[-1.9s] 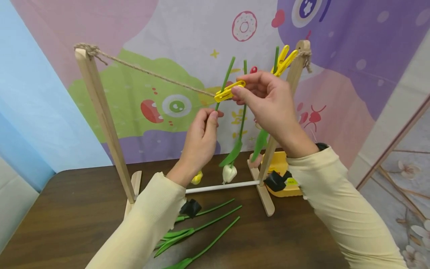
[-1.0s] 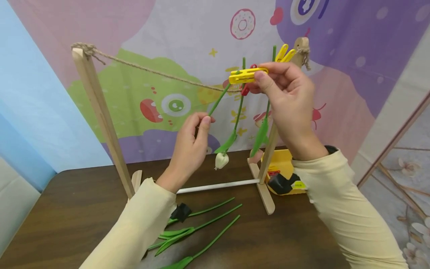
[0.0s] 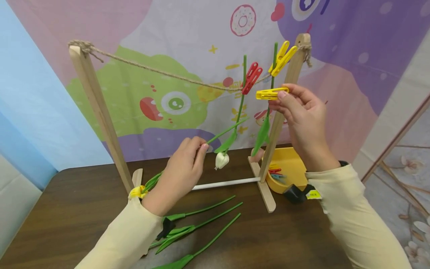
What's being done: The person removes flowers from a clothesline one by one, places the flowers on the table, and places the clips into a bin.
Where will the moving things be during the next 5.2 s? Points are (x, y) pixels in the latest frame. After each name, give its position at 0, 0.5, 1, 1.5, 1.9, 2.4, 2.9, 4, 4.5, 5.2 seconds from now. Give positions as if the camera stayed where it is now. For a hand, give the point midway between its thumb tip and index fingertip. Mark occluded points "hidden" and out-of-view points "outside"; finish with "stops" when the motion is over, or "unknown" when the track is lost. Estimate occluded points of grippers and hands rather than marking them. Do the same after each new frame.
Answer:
yellow tulip: (195, 150) (176, 176) (174, 188) (174, 199) (174, 204) (171, 211) (168, 219) (169, 220) (169, 224) (167, 226)
yellow clothespin: (271, 94) (275, 111) (285, 120) (297, 129) (300, 137) (301, 144) (297, 153) (287, 168) (280, 171) (279, 173)
left hand: (207, 148) (207, 165) (209, 178) (209, 188) (208, 194) (206, 201) (204, 207) (202, 211) stops
right hand: (273, 92) (276, 107) (286, 116) (297, 123) (299, 130) (299, 138) (297, 148) (281, 163) (277, 165) (271, 172)

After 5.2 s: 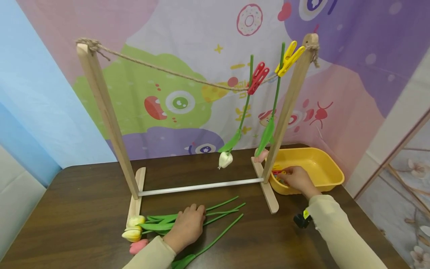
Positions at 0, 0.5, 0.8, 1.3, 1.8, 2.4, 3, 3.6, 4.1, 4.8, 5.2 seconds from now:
yellow tulip: (171, 226) (170, 225) (170, 226) (171, 225) (170, 225) (192, 219) stops
yellow clothespin: (282, 174) (282, 177) (283, 177) (283, 180) (284, 183) (281, 183) hidden hidden hidden hidden hidden
left hand: (203, 213) (204, 214) (203, 214) (202, 214) (201, 215) (201, 211) (200, 200) (201, 185) (205, 174) (210, 156) (216, 144)
right hand: (275, 173) (275, 175) (276, 176) (280, 180) (280, 181) (277, 176) (267, 176) (256, 165) (252, 155) (252, 134) (256, 115)

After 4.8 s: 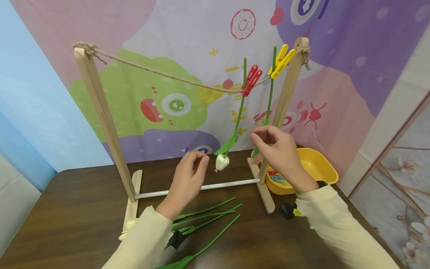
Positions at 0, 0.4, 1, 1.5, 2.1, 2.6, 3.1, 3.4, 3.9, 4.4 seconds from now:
white tulip: (239, 121) (239, 121) (239, 121) (239, 121) (240, 120) (237, 117) (237, 117) (236, 117) (234, 118) (223, 127)
red clothespin: (252, 81) (252, 81) (252, 81) (250, 80) (249, 82) (251, 82) (254, 84) (254, 85) (254, 84) (265, 69)
left hand: (206, 157) (212, 146) (214, 124) (226, 112) (238, 110) (242, 112) (242, 113) (241, 113) (239, 114) (230, 124)
right hand: (247, 135) (251, 116) (257, 87) (250, 76) (249, 75) (253, 76) (254, 75) (254, 77) (257, 77) (273, 63)

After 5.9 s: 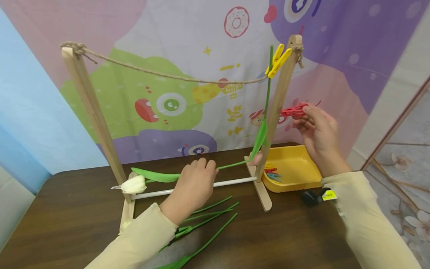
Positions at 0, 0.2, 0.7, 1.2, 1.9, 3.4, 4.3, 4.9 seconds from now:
white tulip: (191, 174) (188, 179) (182, 197) (178, 212) (178, 223) (177, 230) (179, 233) (179, 234)
red clothespin: (294, 111) (296, 117) (295, 134) (291, 145) (288, 156) (282, 170) (278, 175) (278, 176)
left hand: (211, 170) (209, 176) (203, 192) (200, 203) (201, 212) (201, 218) stops
right hand: (294, 107) (295, 114) (294, 130) (289, 142) (286, 152) (278, 167) (276, 172) (276, 174)

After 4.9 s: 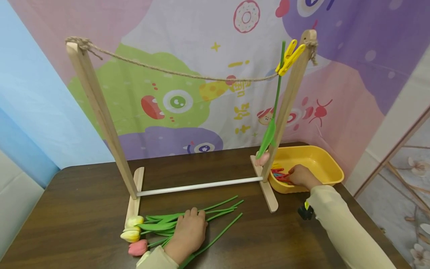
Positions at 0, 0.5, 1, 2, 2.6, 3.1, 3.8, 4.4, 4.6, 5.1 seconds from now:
white tulip: (183, 232) (182, 231) (182, 231) hidden hidden hidden hidden (217, 217) stops
left hand: (204, 218) (203, 217) (203, 218) (202, 211) (201, 205) (207, 196) (221, 170) (240, 143) (246, 137) (260, 117)
right hand: (283, 175) (282, 174) (283, 171) (279, 168) (266, 172) (264, 166) (275, 141) (290, 108) (295, 99) (301, 79)

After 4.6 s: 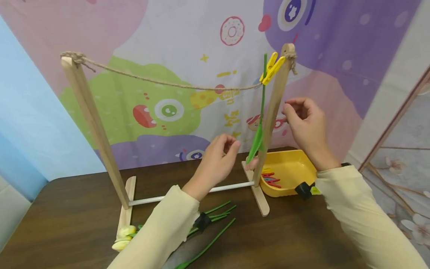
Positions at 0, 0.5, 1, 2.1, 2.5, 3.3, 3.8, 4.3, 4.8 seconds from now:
pink tulip: (261, 117) (261, 117) (262, 114) (261, 114) (260, 114) (260, 109) (258, 110) (249, 123) (233, 145)
yellow clothespin: (272, 69) (272, 69) (272, 69) (271, 65) (271, 65) (274, 67) (277, 66) (295, 56) (304, 68)
left hand: (236, 143) (248, 123) (260, 112) (260, 110) (260, 110) (263, 101) (262, 103) (252, 121) (245, 141)
right hand: (280, 106) (283, 88) (287, 66) (276, 57) (268, 61) (275, 62) (282, 57) (301, 52) (305, 65)

